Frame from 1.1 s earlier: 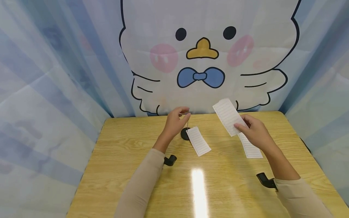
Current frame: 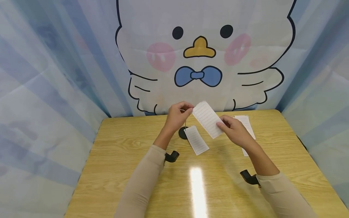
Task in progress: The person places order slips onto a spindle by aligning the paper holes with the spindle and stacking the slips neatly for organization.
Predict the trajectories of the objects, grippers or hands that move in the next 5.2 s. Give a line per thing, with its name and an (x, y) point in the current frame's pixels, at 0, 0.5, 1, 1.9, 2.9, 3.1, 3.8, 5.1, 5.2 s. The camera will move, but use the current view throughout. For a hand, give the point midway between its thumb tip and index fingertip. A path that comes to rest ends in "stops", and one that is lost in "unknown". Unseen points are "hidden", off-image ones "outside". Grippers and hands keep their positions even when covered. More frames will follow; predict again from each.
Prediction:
white lined order slip: (208, 119) (203, 122) (200, 123) (200, 125) (199, 129) (199, 130) (197, 136) (196, 140) (196, 140)
left hand: (194, 109) (191, 110) (187, 113) (188, 115) (187, 118) (187, 119) (187, 124) stops
right hand: (216, 123) (212, 125) (209, 126) (209, 127) (208, 132) (207, 135) (205, 142) stops

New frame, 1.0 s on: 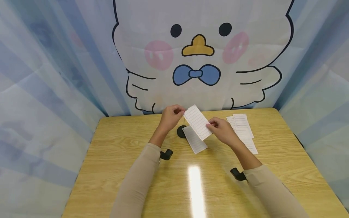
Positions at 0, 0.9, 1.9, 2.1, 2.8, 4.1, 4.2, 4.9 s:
white lined order slip: (198, 122) (199, 124) (198, 128) (197, 129) (196, 135) (195, 139) stops
left hand: (186, 112) (186, 114) (185, 117) (185, 118) (185, 123) (185, 126) (185, 126) (183, 128)
right hand: (207, 125) (208, 126) (206, 131) (206, 134) (204, 141) (204, 142) (205, 141) (222, 132)

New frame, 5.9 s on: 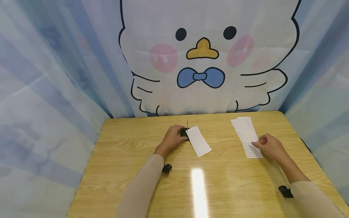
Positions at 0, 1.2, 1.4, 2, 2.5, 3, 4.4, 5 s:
white lined order slip: (250, 145) (251, 145) (249, 144) (250, 142) (253, 137) (246, 132) (222, 121) (214, 120)
left hand: (187, 132) (187, 132) (187, 132) (187, 133) (187, 132) (187, 131) (194, 108) (198, 109)
right hand: (255, 141) (256, 146) (256, 146) (257, 142) (260, 136) (253, 130) (230, 119) (221, 117)

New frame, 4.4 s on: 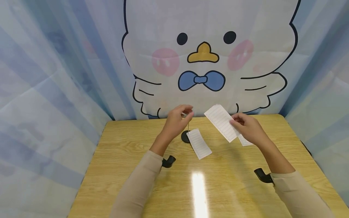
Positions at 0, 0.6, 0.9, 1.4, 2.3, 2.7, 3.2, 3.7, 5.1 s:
white lined order slip: (222, 123) (215, 122) (212, 123) (207, 122) (203, 127) (203, 128) (203, 129) (202, 131) (200, 139)
left hand: (195, 111) (199, 111) (197, 112) (193, 112) (190, 117) (190, 118) (190, 119) (190, 119) (189, 127)
right hand: (230, 121) (221, 119) (218, 121) (214, 126) (213, 130) (212, 131) (211, 134) (209, 136) (209, 142)

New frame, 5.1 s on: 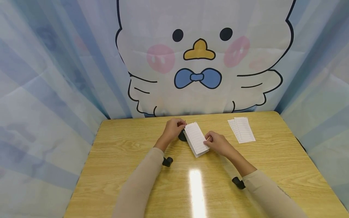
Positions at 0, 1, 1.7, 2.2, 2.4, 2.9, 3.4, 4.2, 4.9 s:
left hand: (186, 125) (186, 130) (186, 129) (184, 129) (184, 130) (186, 133) stops
right hand: (206, 140) (205, 145) (206, 144) (215, 140) (220, 137) (239, 126) (249, 128) (250, 132) (254, 132)

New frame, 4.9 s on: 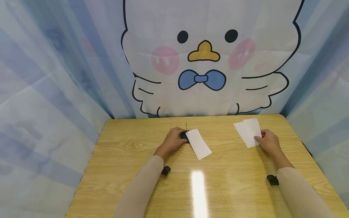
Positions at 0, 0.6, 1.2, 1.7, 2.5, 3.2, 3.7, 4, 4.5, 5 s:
white lined order slip: (252, 132) (252, 131) (252, 128) (250, 124) (235, 120) (220, 124) (215, 124) (211, 123) (205, 123) (201, 128)
left hand: (187, 135) (188, 135) (187, 134) (186, 127) (191, 113) (203, 110) (200, 111) (197, 110) (192, 112) (188, 117)
right hand: (258, 135) (259, 133) (260, 130) (259, 125) (243, 120) (227, 124) (222, 123) (219, 123) (214, 125) (210, 130)

